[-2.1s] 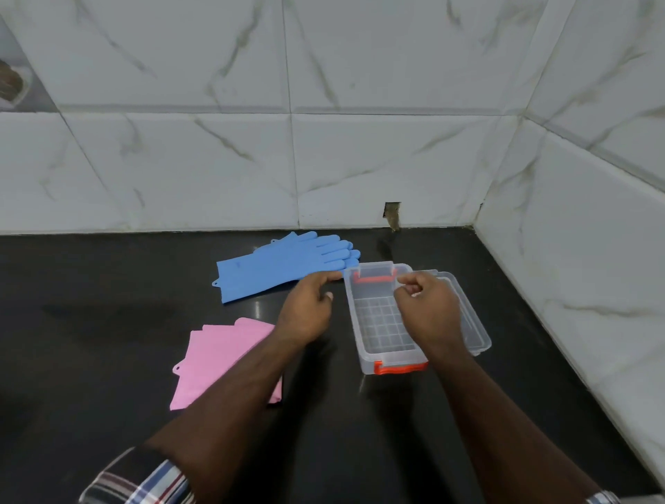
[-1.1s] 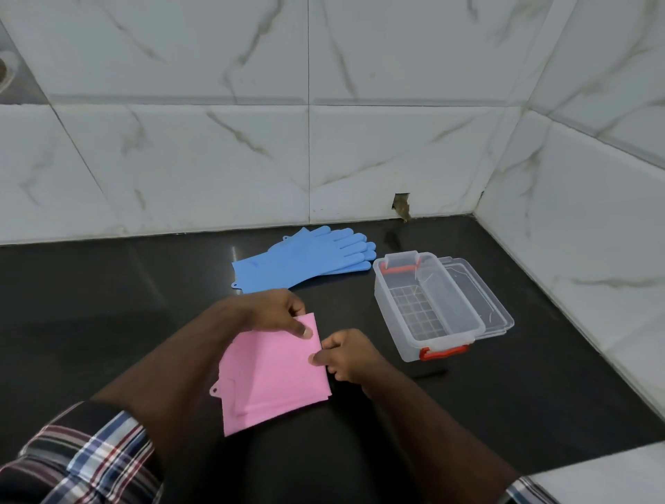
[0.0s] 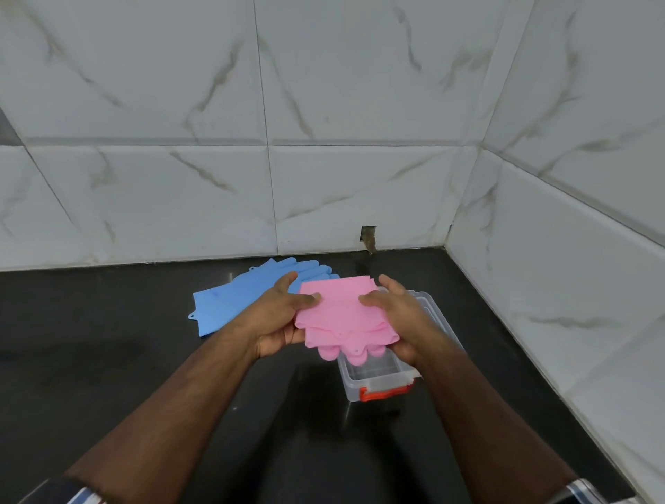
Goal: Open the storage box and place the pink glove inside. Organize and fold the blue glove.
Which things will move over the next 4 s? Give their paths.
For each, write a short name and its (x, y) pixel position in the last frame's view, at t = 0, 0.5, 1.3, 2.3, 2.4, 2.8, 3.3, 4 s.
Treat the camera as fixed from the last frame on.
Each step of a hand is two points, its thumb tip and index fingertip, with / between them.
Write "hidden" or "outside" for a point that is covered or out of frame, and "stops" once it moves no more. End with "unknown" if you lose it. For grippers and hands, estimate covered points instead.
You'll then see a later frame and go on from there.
folded pink rubber gloves: (343, 316) (374, 331) (367, 344) (382, 354) (381, 355) (383, 359) (419, 353) (431, 344)
clear storage box with red latches: (379, 364) (379, 364) (375, 345) (386, 349) (384, 349) (380, 350) (422, 344) (436, 338)
clear plastic box lid: (434, 320) (434, 320) (434, 320) (434, 320) (434, 320) (434, 320) (469, 320) (473, 320)
left hand: (320, 301)/(302, 276) (362, 327)/(354, 295) (363, 329)/(354, 311) (358, 360)/(361, 339) (356, 363)/(361, 337) (365, 356)/(364, 334) (399, 324)/(404, 319) (270, 320)/(272, 307)
right hand: (361, 300)/(372, 279) (394, 317)/(389, 284) (369, 331)/(374, 299) (403, 354)/(388, 337) (405, 357)/(389, 339) (400, 357)/(393, 345) (430, 342)/(416, 334) (316, 307)/(310, 308)

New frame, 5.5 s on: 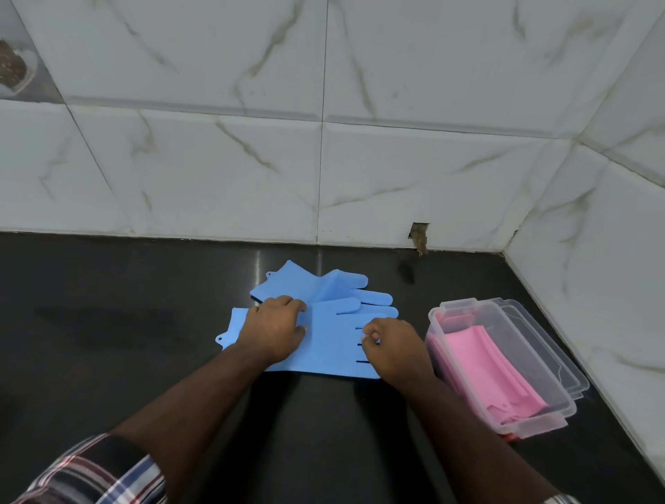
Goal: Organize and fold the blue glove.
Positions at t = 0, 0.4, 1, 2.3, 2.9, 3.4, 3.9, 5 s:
blue rubber glove: (314, 339) (303, 337) (304, 338) (324, 346) (332, 366) (324, 394) (318, 407) (318, 407)
blue rubber glove: (314, 288) (314, 288) (314, 288) (314, 288) (314, 288) (314, 288) (320, 308) (329, 318)
left hand: (301, 324)/(302, 306) (347, 342)/(345, 319) (359, 320)/(354, 328) (270, 365)/(279, 347) (296, 377)/(284, 377) (299, 384)/(293, 362) (289, 334)/(289, 332) (335, 292)/(328, 307)
right hand: (372, 332)/(367, 335) (376, 342)/(375, 335) (398, 335)/(401, 340) (376, 384)/(367, 381) (388, 384)/(376, 379) (364, 401)/(357, 374) (361, 352)/(356, 347) (361, 296)/(373, 293)

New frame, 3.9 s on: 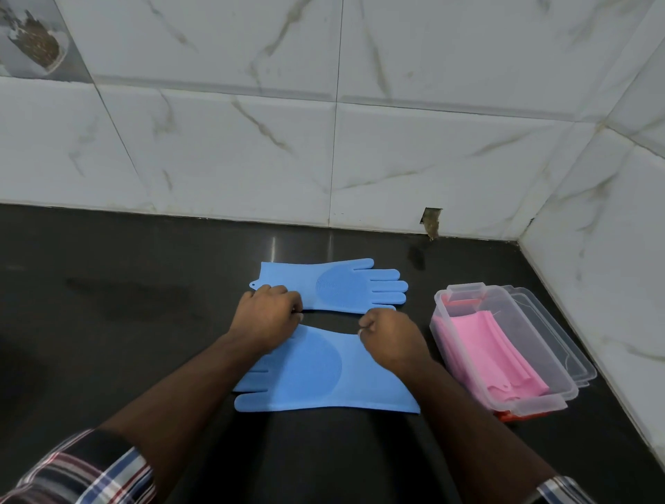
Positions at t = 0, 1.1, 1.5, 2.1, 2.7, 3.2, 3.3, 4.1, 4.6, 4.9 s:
blue rubber glove: (328, 286) (337, 297) (354, 280) (349, 259) (352, 288) (321, 361) (321, 360) (324, 340) (321, 336) (316, 347)
left hand: (297, 309)/(297, 308) (343, 271)/(336, 286) (363, 208)/(352, 227) (334, 222)/(332, 225) (308, 256)/(311, 257) (249, 335)/(242, 348) (242, 324)/(231, 334) (256, 326)/(258, 308) (265, 339)/(270, 338) (253, 364)/(255, 357)
right hand: (366, 330)/(361, 325) (369, 278)/(381, 275) (367, 250)/(355, 242) (351, 268)/(353, 239) (404, 284)/(394, 283) (374, 365)/(375, 354) (377, 350)/(379, 337) (379, 335)/(373, 320) (388, 356)/(375, 354) (378, 363)/(369, 358)

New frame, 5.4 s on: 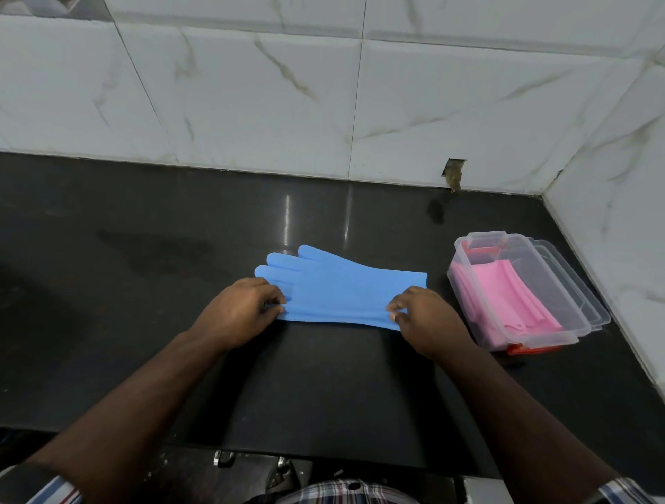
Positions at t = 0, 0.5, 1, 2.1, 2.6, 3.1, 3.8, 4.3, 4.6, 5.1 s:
blue rubber glove: (338, 318) (338, 318) (338, 318) (338, 318) (338, 318) (338, 318) (347, 319) (353, 317) (354, 311) (331, 296)
blue rubber glove: (339, 288) (340, 294) (342, 295) (333, 291) (341, 293) (342, 291) (347, 292) (354, 292) (354, 288) (332, 279)
left hand: (278, 308)/(282, 306) (259, 280)/(257, 276) (255, 283)/(251, 288) (246, 280)/(259, 283) (246, 288)/(255, 287) (251, 284)/(257, 284) (325, 308)/(335, 265) (329, 317)/(344, 263) (328, 319)/(344, 262) (328, 321)/(340, 269)
right hand: (394, 312)/(388, 309) (409, 293)/(406, 283) (423, 269)/(418, 270) (353, 284)/(349, 271) (428, 274)/(420, 266) (421, 267)/(420, 272) (418, 276)/(429, 257) (409, 303)/(412, 276) (414, 301)/(413, 265) (328, 279)/(336, 228)

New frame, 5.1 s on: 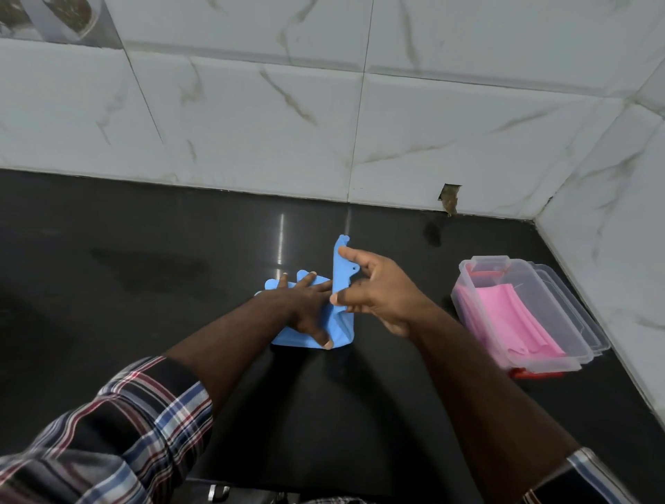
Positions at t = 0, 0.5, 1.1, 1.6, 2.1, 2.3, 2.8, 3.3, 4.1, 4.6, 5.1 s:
folded pink rubber gloves: (514, 323) (514, 323) (514, 323) (514, 323) (514, 323) (514, 323) (514, 323) (514, 323) (514, 323) (514, 323) (496, 334)
blue rubber glove: (332, 320) (303, 323) (299, 298) (302, 298) (287, 304) (288, 302) (288, 304) (298, 307) (305, 306) (312, 307) (302, 308)
blue rubber glove: (335, 302) (291, 305) (256, 289) (255, 280) (282, 335) (285, 334) (288, 337) (294, 340) (301, 342) (307, 340) (299, 338)
left hand: (329, 345)/(340, 292) (262, 289)/(264, 278) (259, 302)/(271, 296) (260, 291)/(254, 314) (265, 296)/(259, 306) (262, 290)/(259, 301) (258, 293)/(251, 303) (294, 296)/(301, 272) (304, 314)/(294, 275) (313, 300)/(308, 268) (451, 302)/(433, 279)
right hand: (332, 304)/(339, 252) (303, 307)/(318, 256) (262, 308)/(265, 302) (252, 318)/(265, 272) (340, 288)/(339, 274) (329, 311)/(339, 290) (327, 306)/(333, 281) (322, 306)/(324, 284) (320, 311)/(325, 287) (340, 316)/(334, 284) (488, 290)/(492, 270)

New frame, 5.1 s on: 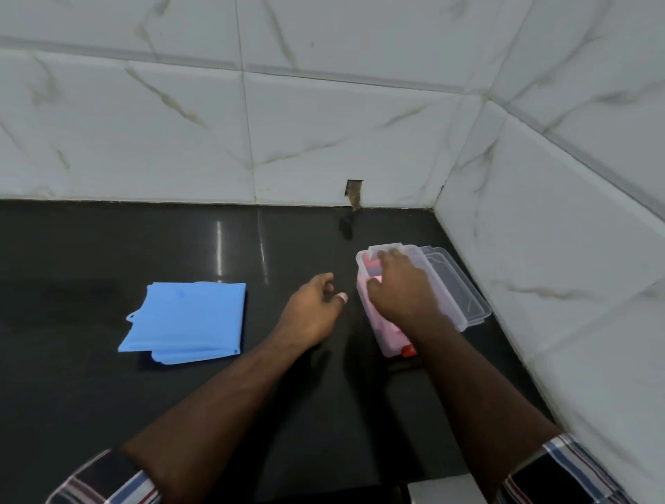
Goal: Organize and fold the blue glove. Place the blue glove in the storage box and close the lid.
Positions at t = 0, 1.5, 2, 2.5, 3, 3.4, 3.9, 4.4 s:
folded pink rubber gloves: (387, 317) (237, 308) (237, 308) (237, 308) (237, 308) (237, 308) hidden hidden
clear storage box with red latches: (409, 299) (299, 298) (293, 299) (295, 304) stops
blue rubber glove: (189, 320) (178, 316) (173, 313) (159, 305) (154, 290) (214, 301) (294, 284) (300, 297)
blue rubber glove: (187, 352) (153, 353) (137, 343) (159, 314) (131, 340) (212, 343) (291, 319) (299, 319)
left hand: (343, 293)/(330, 273) (245, 355)/(234, 328) (218, 327)/(215, 333) (153, 303)/(158, 273) (119, 242)/(135, 249) (173, 258)/(192, 272) (260, 273)/(259, 244) (284, 282)/(285, 252)
right hand: (375, 277)/(380, 257) (249, 282)/(249, 272) (249, 291)/(243, 279) (180, 299)/(179, 296) (182, 262)/(204, 230) (235, 281)/(247, 257) (308, 271)/(321, 238) (317, 281)/(317, 271)

